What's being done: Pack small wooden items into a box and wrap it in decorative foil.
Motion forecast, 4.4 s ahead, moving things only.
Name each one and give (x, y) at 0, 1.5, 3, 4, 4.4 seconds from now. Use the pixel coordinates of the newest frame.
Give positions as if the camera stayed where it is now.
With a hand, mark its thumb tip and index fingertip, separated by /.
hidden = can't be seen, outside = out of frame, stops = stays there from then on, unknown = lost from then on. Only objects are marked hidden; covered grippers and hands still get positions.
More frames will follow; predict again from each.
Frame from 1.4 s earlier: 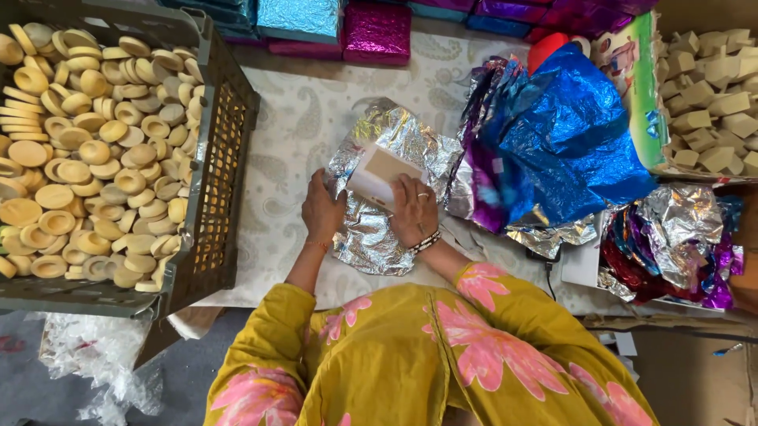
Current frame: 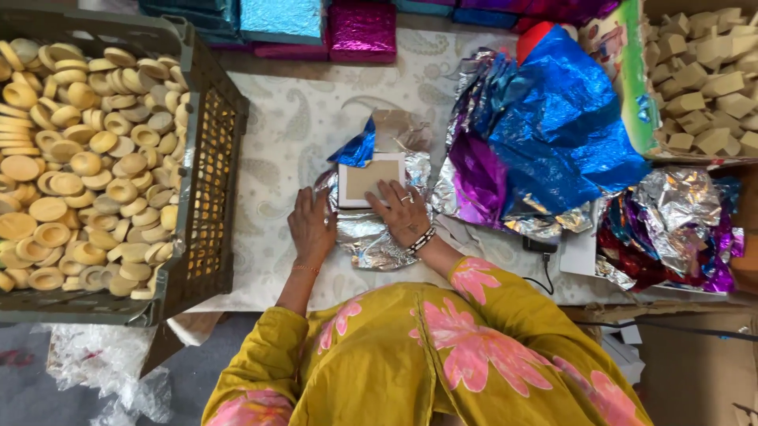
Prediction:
small white cardboard box: (371, 181) (372, 183) (368, 171) (370, 162) (376, 162)
blue and silver foil wrapper: (377, 215) (371, 217) (366, 181) (366, 173) (365, 173)
left hand: (331, 215)/(320, 187) (329, 231)/(333, 203) (358, 184)/(356, 182) (359, 180)/(356, 164) (358, 153)/(358, 136)
right hand: (387, 208)/(370, 191) (389, 218)/(369, 196) (378, 200)/(384, 187) (392, 187)/(389, 179) (383, 201)/(376, 184)

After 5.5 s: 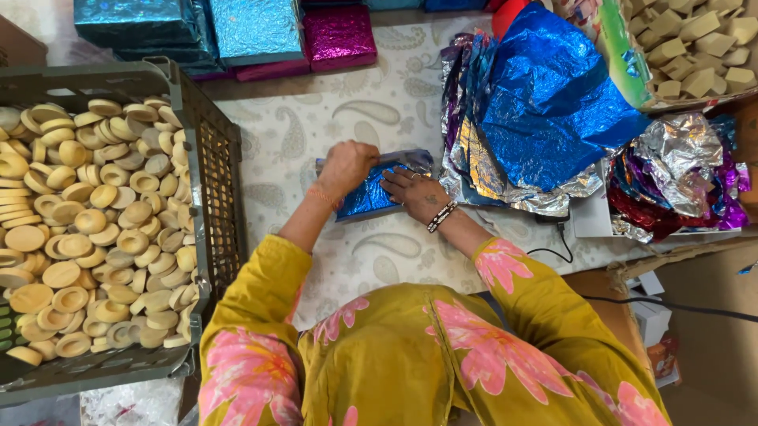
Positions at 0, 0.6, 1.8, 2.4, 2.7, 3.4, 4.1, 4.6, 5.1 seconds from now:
blue and silver foil wrapper: (375, 186) (375, 176) (378, 176) (375, 176) (377, 176) (380, 174) stops
large loose blue foil sheet: (557, 95) (557, 95) (557, 95) (557, 95) (557, 95) (557, 95) (551, 95) (537, 101) (517, 119)
left hand: (373, 159)/(374, 159) (382, 206)/(377, 176) (379, 212)/(380, 185) (369, 225)/(374, 201) (380, 219)/(376, 169) (375, 210)/(377, 186) stops
right hand: (393, 202)/(383, 184) (392, 202)/(385, 188) (390, 213)/(389, 176) (393, 206)/(384, 179) (394, 208)/(386, 180) (399, 208)/(396, 180) (573, 81)/(587, 62) (560, 74)/(584, 63) (493, 84)/(483, 81)

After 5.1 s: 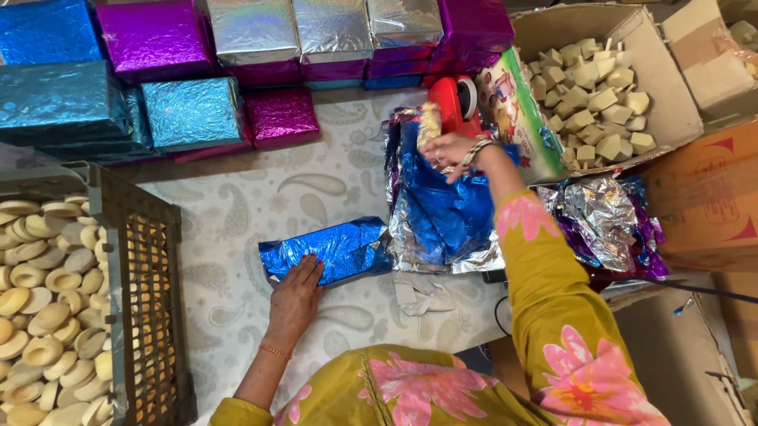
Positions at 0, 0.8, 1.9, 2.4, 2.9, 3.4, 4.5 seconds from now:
large loose blue foil sheet: (452, 192) (471, 184) stops
right hand: (429, 159)/(421, 154) (502, 144)/(500, 139) (497, 127)/(500, 128) (485, 132)/(484, 132) (483, 128)/(483, 129) (488, 144)/(489, 139) (500, 159)/(499, 157)

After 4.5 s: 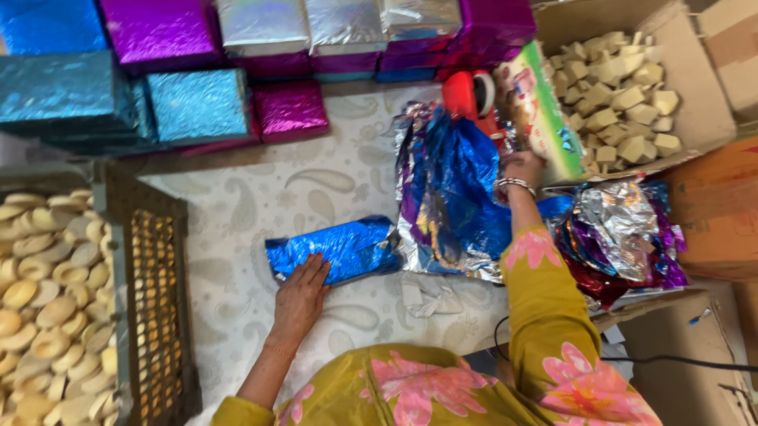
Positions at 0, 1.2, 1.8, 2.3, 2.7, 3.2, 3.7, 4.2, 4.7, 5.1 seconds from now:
large loose blue foil sheet: (473, 187) (473, 187) (473, 187) (473, 187) (473, 187) (473, 187) (478, 210) (479, 185) stops
left hand: (327, 286)/(327, 264) (331, 287)/(327, 262) (331, 286)/(326, 261) (311, 298)/(313, 280) (310, 296)/(311, 278) (313, 298)/(312, 282) stops
right hand: (514, 158)/(513, 156) (351, 249)/(365, 247) (363, 262)/(370, 248) (355, 278)/(334, 263) (353, 278)/(335, 262) (514, 154)/(512, 152) (471, 166)/(473, 166) (501, 127)/(500, 127) (508, 131)/(503, 127) (508, 147)/(505, 139)

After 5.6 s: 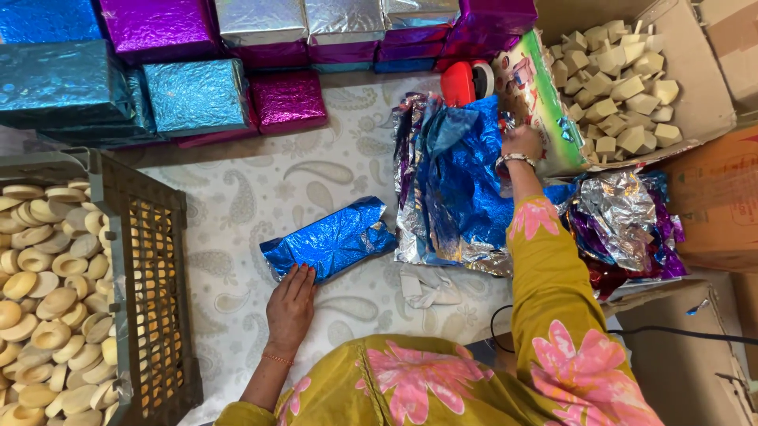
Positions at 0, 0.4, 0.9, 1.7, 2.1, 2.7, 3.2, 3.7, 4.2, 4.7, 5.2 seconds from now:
blue and silver foil wrapper: (329, 240) (321, 237) (321, 232) (321, 235) (323, 234) (332, 238) (336, 236) (335, 216) (343, 248) (343, 240) (336, 238)
left hand: (314, 284)/(311, 269) (312, 281)/(308, 267) (312, 280)/(310, 270) (313, 282)/(310, 272) (313, 281)/(310, 270) (301, 234)/(292, 216) (316, 248)/(304, 235) (316, 251)/(295, 212) (317, 254)/(309, 227) (323, 261)/(297, 229) (321, 260)/(315, 240)
right hand: (508, 138)/(508, 136) (492, 140)/(503, 139) (315, 252)/(325, 245) (313, 258)/(331, 253) (331, 266)/(352, 264) (380, 278)/(377, 276) (359, 254)/(359, 249) (364, 236)/(365, 209) (366, 249)/(364, 220) (373, 251)/(382, 226) (370, 255)/(363, 234)

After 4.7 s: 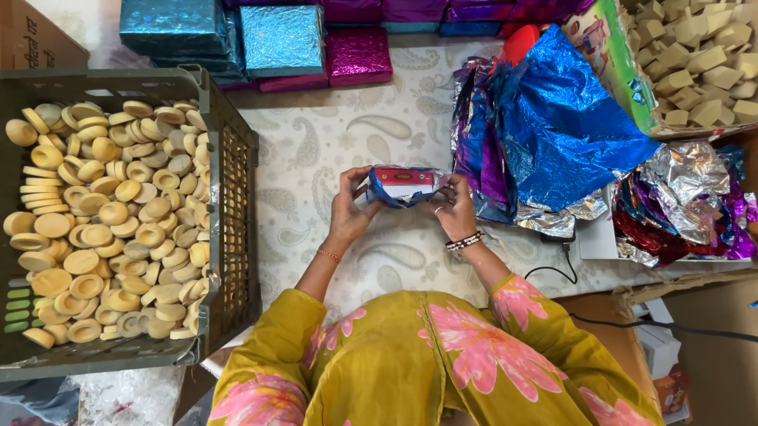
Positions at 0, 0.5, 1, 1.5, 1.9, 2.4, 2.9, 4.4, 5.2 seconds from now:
blue and silver foil wrapper: (404, 187) (401, 181) (401, 179) (400, 177) (418, 181) (390, 178) (403, 180) (399, 179) (403, 185)
left hand: (385, 203)/(365, 169) (385, 200)/(383, 179) (395, 192)/(387, 180) (396, 197)/(381, 173) (430, 207)/(416, 173) (445, 185)/(435, 180) (364, 200)/(360, 171) (395, 187)/(392, 162) (397, 185)/(400, 178)
right hand: (429, 203)/(441, 180) (430, 202)/(427, 181) (418, 190)/(421, 183) (423, 189)/(431, 172) (425, 203)/(438, 164) (422, 196)/(434, 166) (430, 206)/(439, 172) (415, 186)/(418, 160) (418, 185)/(419, 176)

